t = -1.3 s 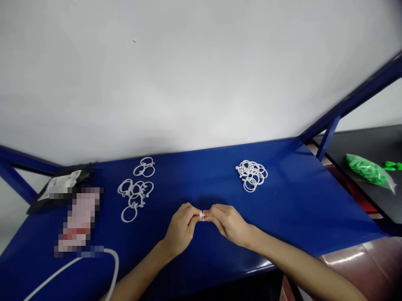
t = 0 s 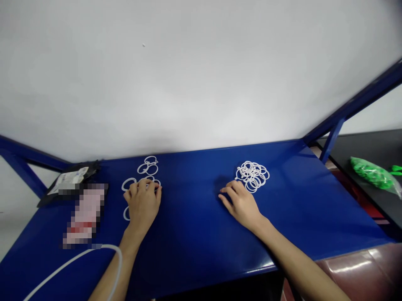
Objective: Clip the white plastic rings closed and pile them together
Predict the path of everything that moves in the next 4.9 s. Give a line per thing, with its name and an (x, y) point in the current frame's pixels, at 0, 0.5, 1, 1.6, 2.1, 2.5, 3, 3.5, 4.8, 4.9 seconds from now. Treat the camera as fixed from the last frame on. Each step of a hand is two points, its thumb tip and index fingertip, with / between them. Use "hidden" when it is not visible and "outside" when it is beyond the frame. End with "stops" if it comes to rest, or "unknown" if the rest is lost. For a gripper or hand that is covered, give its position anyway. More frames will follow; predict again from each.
white plastic ring: hidden (200, 208) (204, 207) (204, 211) (216, 191) hidden hidden hidden hidden hidden
white plastic ring: (151, 161) (151, 161) (151, 161) (151, 161) (151, 161) (149, 162) (189, 193) (206, 212) hidden hidden
white plastic ring: (159, 180) (159, 180) (159, 180) (159, 180) (159, 180) (159, 180) (159, 180) (159, 180) (164, 188) (166, 189)
left hand: (159, 187)/(158, 187) (195, 206)/(197, 214) (198, 204)/(199, 206) (201, 209)/(204, 209) (195, 200)/(198, 191) (155, 166)/(155, 163) (188, 193)/(190, 190) (204, 207)/(206, 207) (172, 189)/(171, 186) (173, 189)/(172, 185)
right hand: (221, 195)/(221, 192) (208, 213)/(205, 197) (210, 215)/(207, 213) (210, 212)/(208, 215) (220, 197)/(217, 195) (248, 172)/(249, 173) (214, 203)/(210, 191) (209, 207)/(210, 210) (239, 178)/(238, 174) (232, 184)/(229, 180)

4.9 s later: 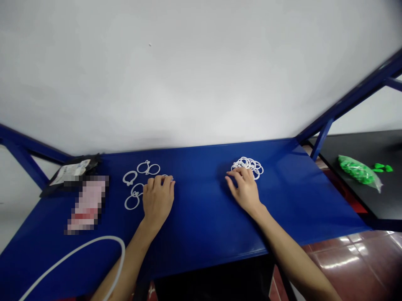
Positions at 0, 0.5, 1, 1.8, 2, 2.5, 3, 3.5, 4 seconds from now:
white plastic ring: (166, 179) (203, 199) (205, 200) (251, 170) hidden hidden hidden hidden hidden
white plastic ring: (159, 177) (159, 177) (159, 177) (182, 188) (188, 191) (203, 199) (204, 201) (239, 172) hidden
white plastic ring: (154, 169) (154, 169) (154, 169) (154, 169) (154, 169) (154, 169) (154, 169) (154, 169) (202, 190)
left hand: (173, 181)/(172, 178) (202, 199)/(205, 196) (200, 199)/(202, 203) (172, 183)/(171, 178) (183, 185)/(186, 183) (200, 198)/(201, 196) (199, 202)/(204, 205) (160, 176)/(158, 167) (196, 195)/(199, 196)
right hand: (228, 177)/(226, 174) (206, 201)/(204, 199) (207, 201)/(206, 204) (246, 165)/(249, 167) (239, 170)/(239, 170) (208, 201)/(205, 201) (207, 204)/(206, 207) (235, 172)/(235, 172) (218, 188)/(215, 182)

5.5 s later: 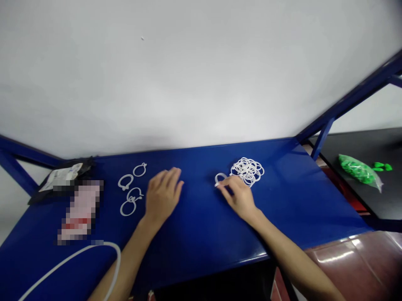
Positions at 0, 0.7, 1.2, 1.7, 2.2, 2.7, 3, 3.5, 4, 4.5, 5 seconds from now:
white plastic ring: (221, 179) (257, 172) hidden hidden hidden hidden hidden hidden hidden hidden hidden
white plastic ring: (139, 170) (185, 184) (204, 204) (204, 207) hidden hidden hidden hidden hidden hidden hidden
white plastic ring: (134, 195) (134, 195) (134, 195) (134, 195) (150, 195) (167, 194) (177, 194) (201, 201) (203, 207) hidden hidden
white plastic ring: (128, 208) (128, 208) (128, 208) (128, 208) (128, 208) (128, 208) (128, 208) (128, 208) (128, 208) (152, 199) (167, 193)
left hand: (180, 183)/(180, 171) (182, 189)/(186, 183) (200, 201)/(202, 202) (200, 205)/(204, 213) (152, 186)/(141, 181) (157, 191)/(162, 181) (177, 194)/(186, 189) (197, 202)/(199, 195) (200, 205)/(202, 210) (170, 188)/(160, 182) (178, 195)/(177, 183)
right hand: (221, 186)/(220, 187) (252, 167)/(250, 167) (209, 202)/(205, 202) (206, 208)/(205, 212) (237, 176)/(237, 179) (218, 190)/(219, 190) (203, 209)/(201, 204) (206, 204)/(206, 202) (207, 209)/(205, 211) (228, 182)/(227, 184) (232, 180)/(233, 182)

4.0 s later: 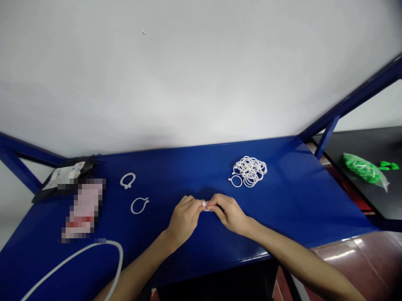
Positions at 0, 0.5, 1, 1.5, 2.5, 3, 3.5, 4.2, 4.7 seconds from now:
white plastic ring: (138, 206) (157, 198) (170, 192) (180, 188) (207, 209) (267, 171) (266, 177) (264, 184) (264, 184)
white plastic ring: (128, 179) (128, 179) (128, 179) (128, 179) (128, 179) (154, 182) (177, 184) (203, 205) (204, 204)
white plastic ring: (128, 181) (128, 181) (128, 181) (128, 181) (128, 181) (154, 183) (177, 186) (203, 206) (204, 199)
left hand: (202, 204)/(204, 209) (172, 186)/(162, 180) (180, 193)/(179, 182) (181, 196)/(181, 197) (202, 207)/(210, 209) (144, 179)/(136, 174) (179, 188)/(183, 183) (202, 206)/(204, 198) (203, 208)/(210, 202)
right hand: (210, 207)/(208, 210) (231, 181)/(229, 182) (235, 178)/(236, 181) (209, 206)/(205, 200) (208, 209)/(206, 213) (261, 167)/(263, 169) (264, 169)/(265, 177) (208, 208)/(206, 204) (207, 210)/(205, 209)

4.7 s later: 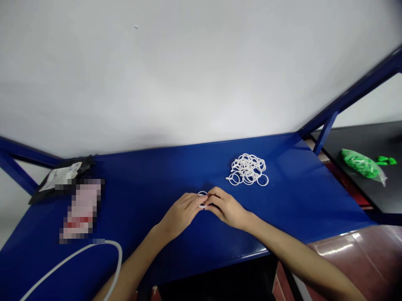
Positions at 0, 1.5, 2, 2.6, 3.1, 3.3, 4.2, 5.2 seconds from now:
white plastic ring: (203, 202) (245, 175) (262, 168) hidden hidden hidden hidden hidden
white plastic ring: (202, 197) (201, 201) (205, 215) (204, 210) (206, 205) (207, 208) (246, 174) hidden
left hand: (202, 206)/(209, 200) (203, 204)/(201, 192) (196, 199)/(199, 196) (203, 203)/(202, 206) (203, 201)/(204, 198) (203, 205)/(206, 206) (195, 192)/(196, 181) (195, 192)/(194, 181)
right hand: (206, 208)/(204, 207) (240, 171)/(240, 172) (259, 164)/(260, 166) (208, 208)/(207, 206) (209, 204)/(207, 205) (211, 206)/(208, 208) (238, 175)/(237, 174) (204, 223)/(201, 197)

